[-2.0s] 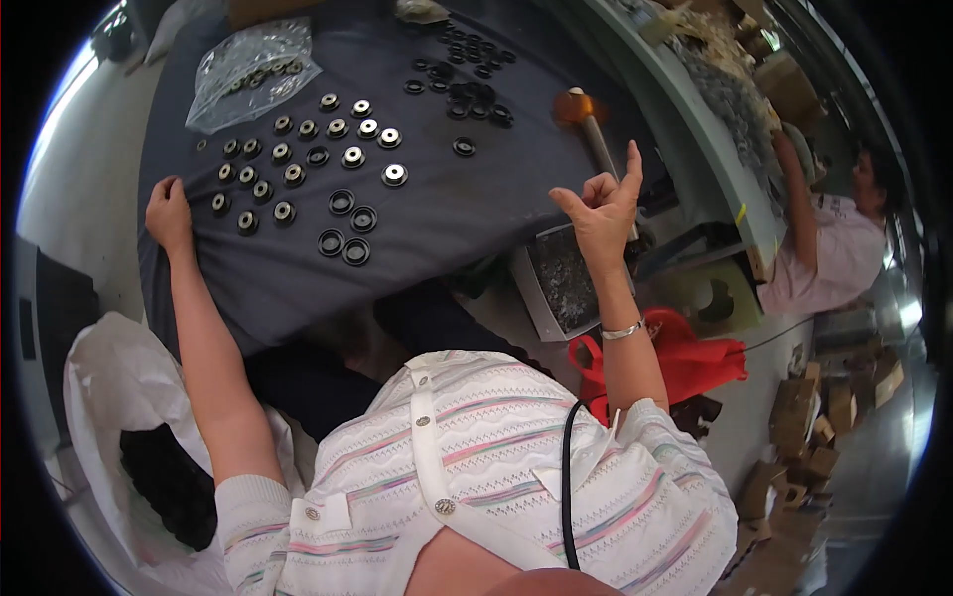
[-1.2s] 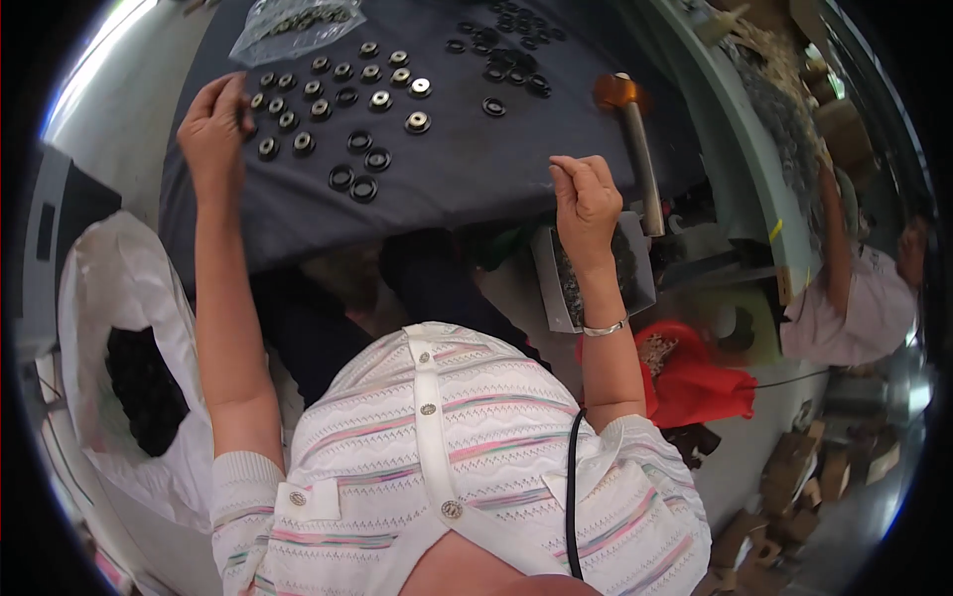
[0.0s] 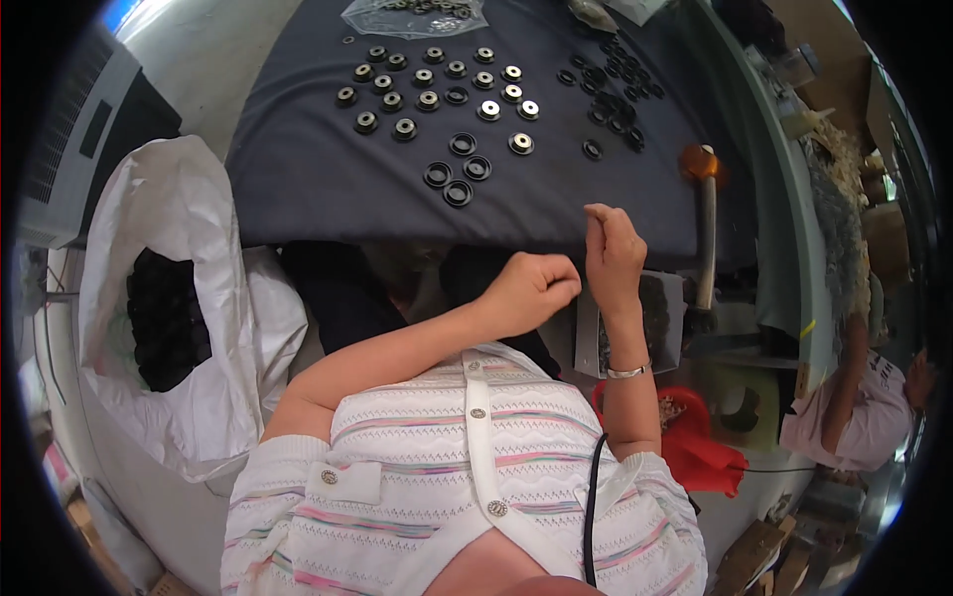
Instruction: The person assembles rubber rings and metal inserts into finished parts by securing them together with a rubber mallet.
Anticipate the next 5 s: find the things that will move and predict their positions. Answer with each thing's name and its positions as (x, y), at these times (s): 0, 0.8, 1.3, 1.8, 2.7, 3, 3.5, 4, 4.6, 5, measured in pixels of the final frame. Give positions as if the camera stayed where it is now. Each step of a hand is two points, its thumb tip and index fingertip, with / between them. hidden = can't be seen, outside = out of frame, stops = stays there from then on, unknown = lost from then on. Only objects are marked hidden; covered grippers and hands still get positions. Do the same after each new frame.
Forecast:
orange rubber mallet with wooden handle: (706, 206) (706, 206) (706, 206) (706, 206) (706, 206) (706, 206) (706, 206) (712, 193) (705, 142) (409, 75)
black rubber ring cap: (476, 168) (473, 161) (476, 162) (515, 178) (371, 87) (341, 89) (485, 119) (581, 168) stops
black rubber ring cap: (438, 174) (438, 174) (438, 174) (448, 170) (261, 92) (271, 81) (268, 90) (285, 78) (288, 82) (296, 76)
left hand: (573, 277)/(571, 281) (418, 162)/(426, 158) (400, 148)/(422, 154) (441, 182)/(438, 164) (250, 67)/(263, 72) (261, 56)/(275, 61) (260, 66)/(274, 69) (270, 59)/(284, 60) (289, 54)/(295, 57) (297, 50)/(303, 54)
right hand: (592, 213)/(592, 205) (477, 168)/(475, 148) (478, 172)/(478, 151) (515, 184)/(512, 159) (385, 101)/(374, 77) (355, 95)/(341, 82) (490, 135)/(487, 112) (699, 204)/(716, 204) (689, 177)/(695, 177) (445, 116)/(425, 60)

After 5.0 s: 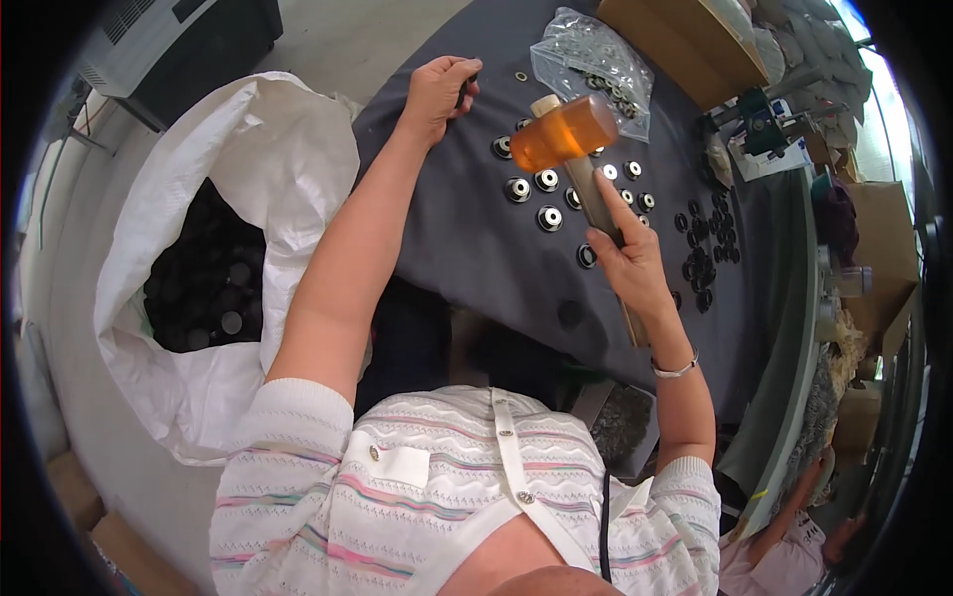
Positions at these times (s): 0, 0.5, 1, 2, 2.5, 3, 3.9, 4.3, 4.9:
orange rubber mallet with wooden handle: (581, 173) (546, 149) (569, 127) (606, 148) (591, 160) (599, 180) (606, 224) (610, 169) (627, 147)
right hand: (594, 234)/(606, 172) (562, 198)/(562, 138) (578, 172)/(583, 118) (609, 189)/(621, 140) (599, 211)/(608, 155) (603, 241)/(615, 179) (612, 278)/(627, 221) (615, 223)/(622, 170) (629, 188)/(642, 142)

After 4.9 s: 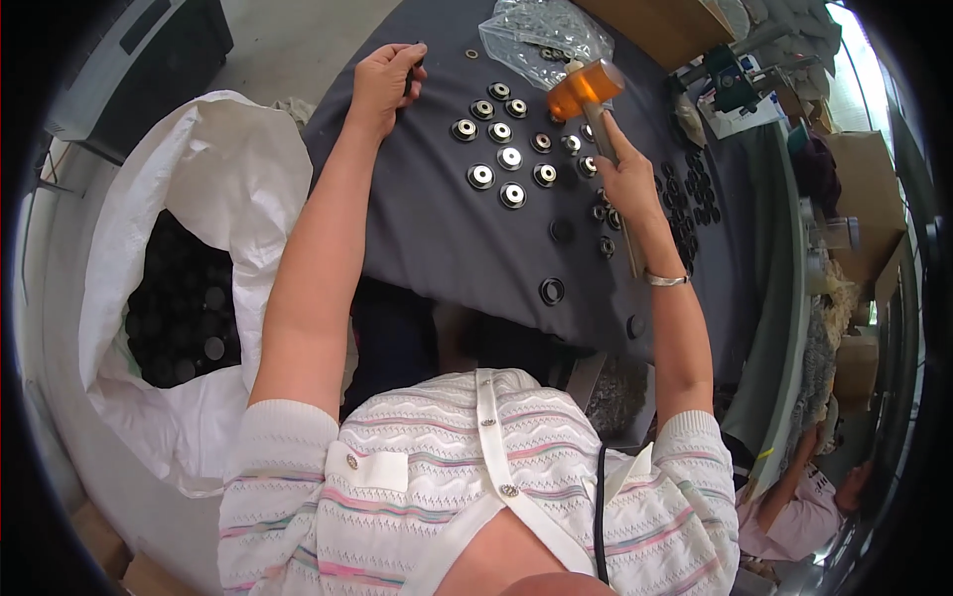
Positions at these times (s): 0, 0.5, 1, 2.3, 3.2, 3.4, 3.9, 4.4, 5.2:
orange rubber mallet with wooden handle: (596, 119) (614, 153) (631, 148) (688, 180) (668, 223) (634, 230) (648, 239) (705, 331) (703, 330)
right hand: (602, 161)/(611, 112) (618, 196)/(631, 144) (633, 184)/(647, 139) (673, 228)/(696, 178) (645, 269)/(673, 217) (633, 270)/(658, 216) (636, 285)/(659, 232) (689, 335)/(693, 332) (596, 208)/(596, 197)

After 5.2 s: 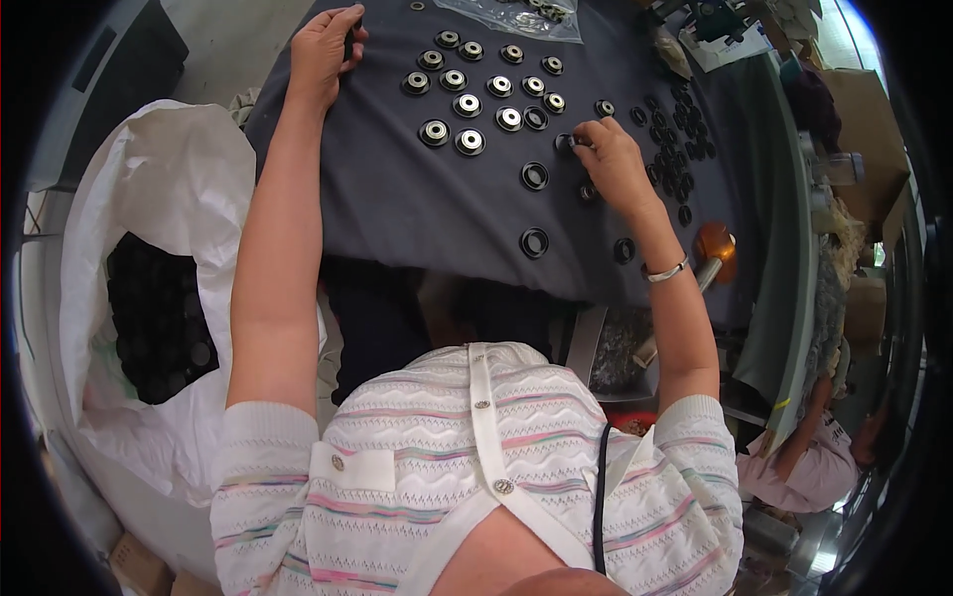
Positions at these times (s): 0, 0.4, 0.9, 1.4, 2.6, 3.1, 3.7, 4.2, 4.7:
orange rubber mallet with wooden handle: (709, 270) (709, 270) (709, 270) (704, 274) (607, 176) (675, 186) (678, 210) (686, 205) (651, 175)
right hand: (579, 146)/(578, 134) (572, 146)/(576, 137) (613, 162)/(622, 147) (688, 282)/(691, 285) (608, 237)/(617, 170) (654, 248)/(686, 189) (658, 271)/(689, 212) (663, 261)/(694, 203) (642, 224)/(662, 165)

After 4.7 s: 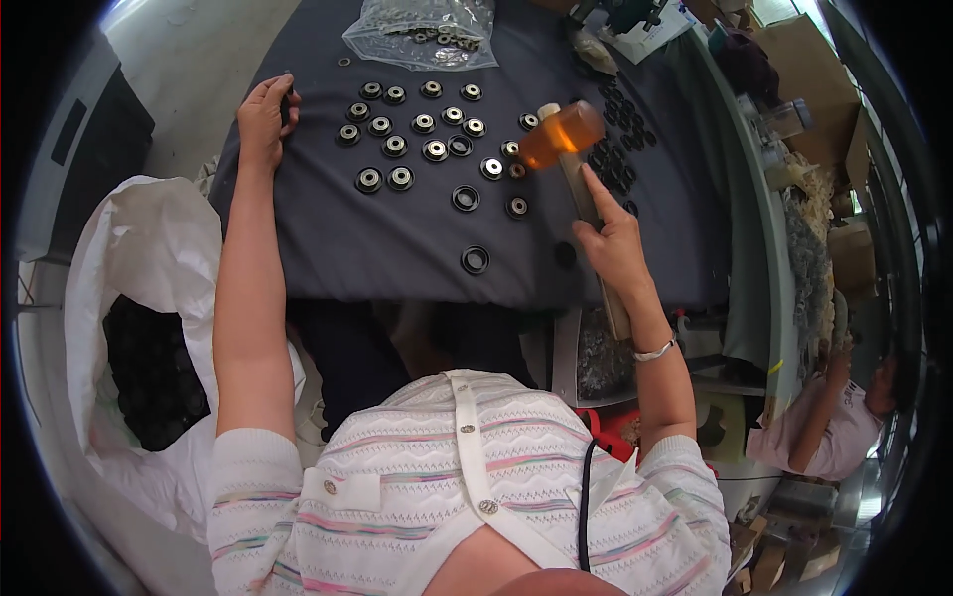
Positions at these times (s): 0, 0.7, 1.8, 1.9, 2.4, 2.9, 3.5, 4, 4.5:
orange rubber mallet with wooden handle: (573, 173) (571, 127) (504, 95) (502, 85) (477, 64) (407, 57) (676, 247) (667, 267) (667, 267)
right hand: (581, 222)/(588, 161) (577, 172)/(578, 118) (524, 134)/(513, 82) (526, 118)/(515, 63) (497, 113)/(492, 56) (440, 97)/(422, 41) (650, 257)/(662, 246) (784, 335)/(794, 345) (822, 420)/(825, 434)

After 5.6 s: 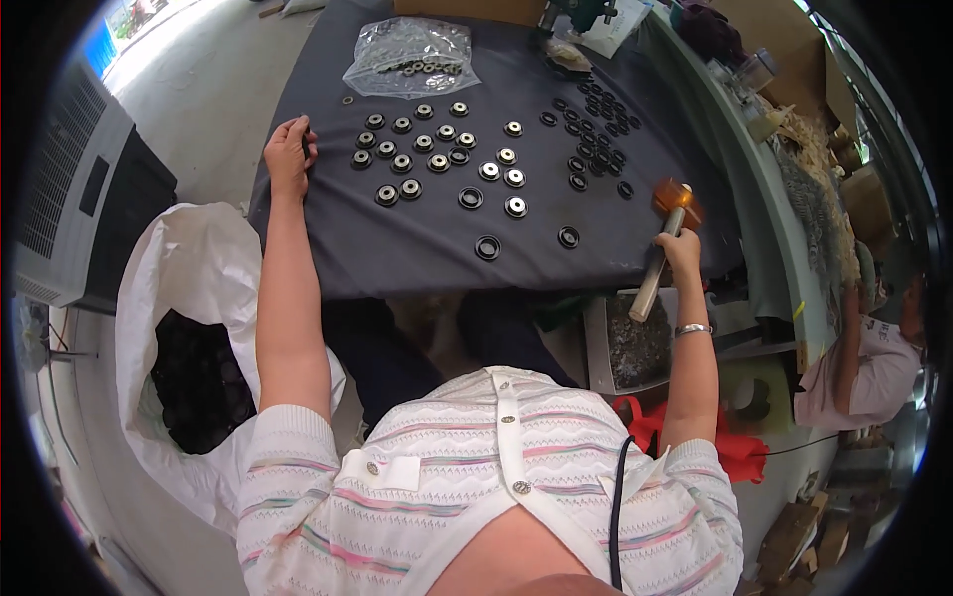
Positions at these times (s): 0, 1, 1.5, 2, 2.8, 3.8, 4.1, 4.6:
orange rubber mallet with wooden handle: (672, 226) (552, 155) (561, 195) (544, 228) (429, 140) (646, 212) stops
black rubber ring cap: (305, 146) (305, 145) (302, 141) (299, 144) (310, 140) (286, 145) (296, 138) (294, 142)
left hand: (304, 117)/(306, 120) (306, 118)/(307, 122) (305, 115)/(304, 119) (298, 117)/(300, 119) (308, 114)/(310, 118) (277, 122)/(290, 123) (285, 116)/(300, 116) (284, 118)/(298, 120)
right hand: (661, 237)/(667, 240) (570, 207)/(554, 143) (584, 251)/(563, 186) (581, 284)/(558, 216) (484, 195)/(450, 123) (630, 224)/(645, 201) (573, 242)/(568, 216) (568, 253)/(551, 229)

